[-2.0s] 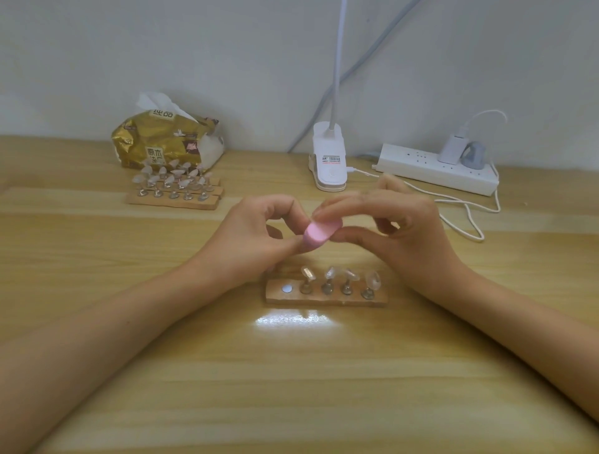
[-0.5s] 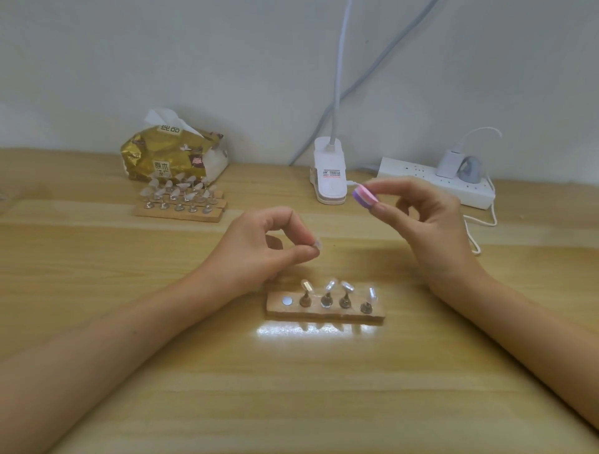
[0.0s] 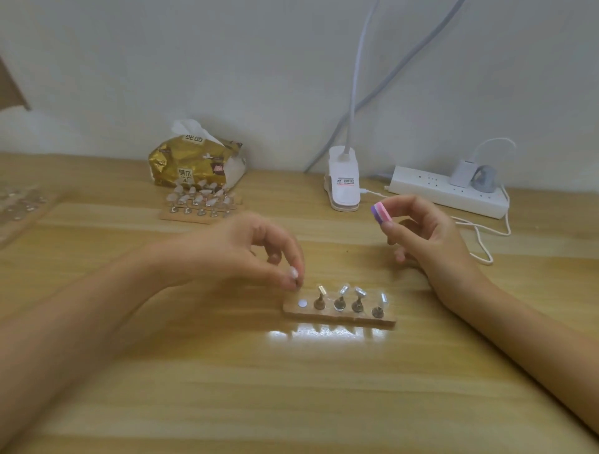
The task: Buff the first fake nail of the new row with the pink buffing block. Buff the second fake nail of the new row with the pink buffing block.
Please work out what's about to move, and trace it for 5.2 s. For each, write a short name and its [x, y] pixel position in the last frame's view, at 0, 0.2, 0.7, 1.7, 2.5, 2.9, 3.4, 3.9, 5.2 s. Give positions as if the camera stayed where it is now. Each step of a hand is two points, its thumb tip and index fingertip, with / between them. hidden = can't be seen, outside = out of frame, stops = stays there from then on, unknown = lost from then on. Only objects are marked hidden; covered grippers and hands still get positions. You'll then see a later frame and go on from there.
pink and purple buffing block: [381, 213] [379, 217] [374, 219] [339, 263] [344, 249] [338, 233] [329, 244] [332, 248] [328, 263]
fake nail on metal peg: [294, 275] [300, 294] [299, 297] [290, 307] stops
fake nail on metal peg: [321, 296] [321, 296] [321, 296] [312, 310] [308, 244] [320, 242] [322, 255] [322, 252] hidden
left hand: [305, 289]/[303, 281] [303, 305]/[308, 301] [303, 310]/[308, 298] [316, 321]/[316, 315] [314, 255]/[312, 254] [323, 248]/[324, 245] [326, 264]/[320, 262] [325, 262]/[319, 260] [333, 265]/[322, 263]
right hand: [381, 223]/[378, 209] [378, 227]/[377, 214] [373, 227]/[374, 215] [341, 276]/[340, 259] [348, 263]/[341, 246] [340, 246]/[340, 233] [332, 256]/[334, 243] [336, 257]/[337, 247] [336, 259]/[327, 243]

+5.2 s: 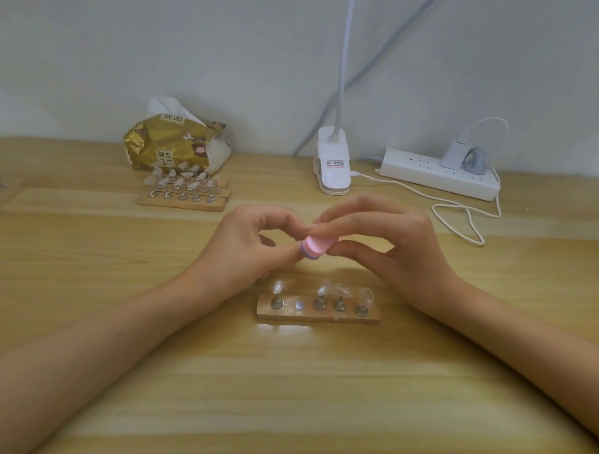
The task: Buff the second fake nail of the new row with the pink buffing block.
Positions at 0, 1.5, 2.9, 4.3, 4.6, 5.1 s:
pink and purple buffing block: [317, 246] [311, 247] [330, 218] [316, 238] [313, 243] [313, 247]
right hand: [326, 242]/[316, 225] [325, 249]/[321, 236] [335, 228]/[328, 207] [324, 240]/[315, 219] [321, 244]/[310, 224] [321, 247]/[310, 227]

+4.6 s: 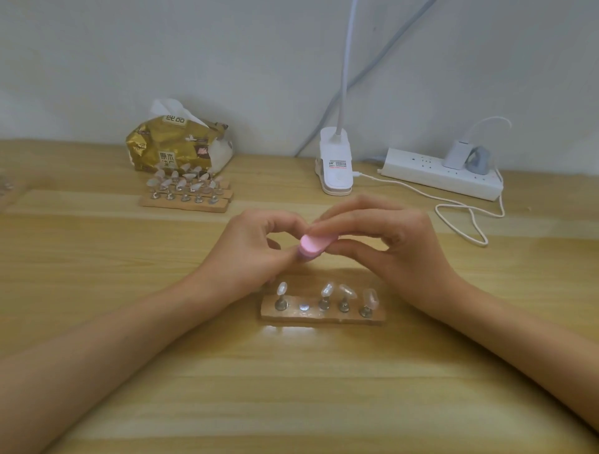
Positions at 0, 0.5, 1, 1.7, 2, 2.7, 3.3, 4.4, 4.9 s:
pink and purple buffing block: [316, 244] [316, 248] [361, 193] [318, 241] [327, 229] [333, 226] [339, 223] [334, 238] [343, 224]
right hand: [324, 245]/[314, 225] [324, 248]/[314, 228] [365, 208]/[362, 181] [328, 240]/[319, 220] [331, 236]/[322, 216] [340, 232]/[333, 219] [344, 231]/[337, 213] [339, 243]/[330, 227] [345, 235]/[338, 220]

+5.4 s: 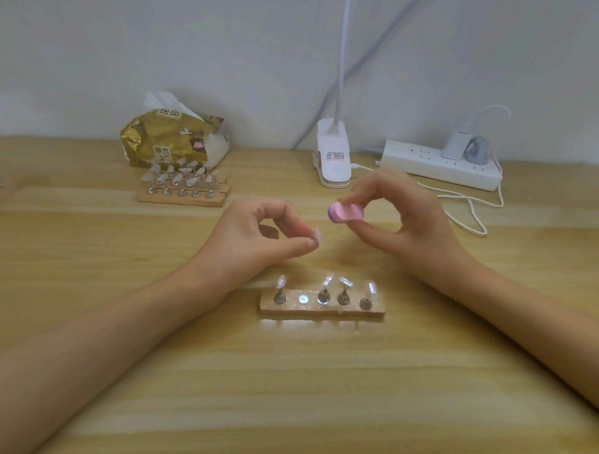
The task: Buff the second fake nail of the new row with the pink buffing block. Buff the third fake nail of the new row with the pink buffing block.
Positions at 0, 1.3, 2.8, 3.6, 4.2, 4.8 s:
pink and purple buffing block: [345, 212] [342, 212] [342, 218] [336, 210] [352, 213] [336, 231]
fake nail on metal peg: [317, 237] [316, 236] [314, 234] [316, 238] [301, 197] [304, 288]
left hand: [321, 243]/[311, 240] [321, 245]/[310, 244] [320, 242]/[311, 240] [324, 248]/[314, 242] [317, 205]/[313, 203] [310, 298]/[311, 296]
right hand: [345, 220]/[346, 211] [345, 222]/[340, 211] [346, 226]/[340, 216] [338, 219]/[339, 213] [352, 220]/[348, 209] [341, 239]/[333, 225]

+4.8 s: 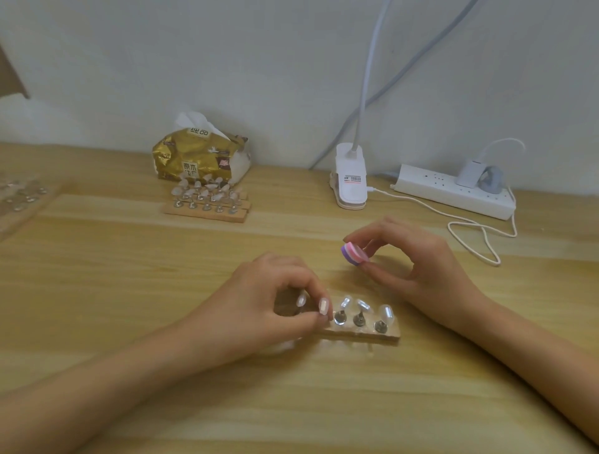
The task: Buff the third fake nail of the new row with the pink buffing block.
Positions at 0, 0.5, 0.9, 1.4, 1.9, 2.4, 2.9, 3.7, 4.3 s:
pink and purple buffing block: [354, 254] [352, 255] [352, 256] [357, 244] [342, 247] [345, 242] [350, 241] [350, 239] [345, 243]
fake nail on metal peg: [343, 309] [343, 307] [349, 309] [334, 248] [333, 248] [333, 249] stops
left hand: [328, 318]/[330, 317] [354, 320]/[345, 310] [351, 313]/[348, 310] [332, 255]/[336, 255] [333, 257]/[333, 255] [333, 258]/[331, 256] [335, 260]/[332, 261] stops
right hand: [358, 261]/[351, 248] [353, 258]/[348, 247] [355, 262]/[348, 250] [360, 254]/[354, 235] [343, 248]/[340, 239] [345, 246]/[343, 235] [351, 246]/[348, 236] stops

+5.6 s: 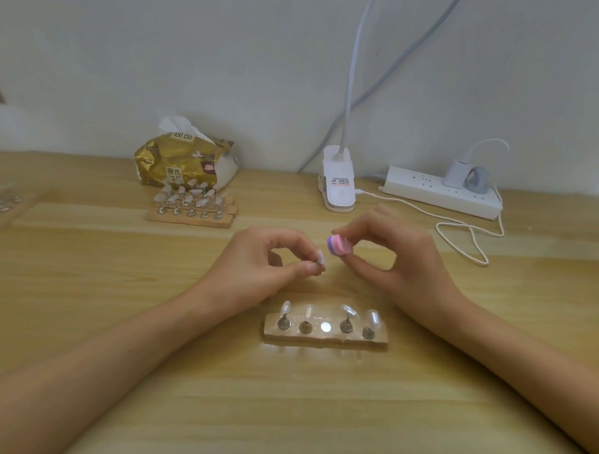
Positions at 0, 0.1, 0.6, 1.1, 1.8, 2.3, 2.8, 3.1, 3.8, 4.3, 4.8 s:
pink and purple buffing block: [339, 245] [326, 259] [327, 258] [330, 247] [342, 240] [340, 241] [338, 240] [331, 248] [343, 231] [344, 230] [347, 234]
right hand: [339, 252]/[339, 246] [330, 260]/[329, 252] [334, 258]/[330, 249] [334, 253]/[332, 245] [345, 247]/[339, 234] [344, 249]/[337, 235] [341, 248]/[336, 234] [338, 253]/[331, 241] [346, 238]/[340, 226] [347, 235]/[339, 220] [351, 240]/[341, 223]

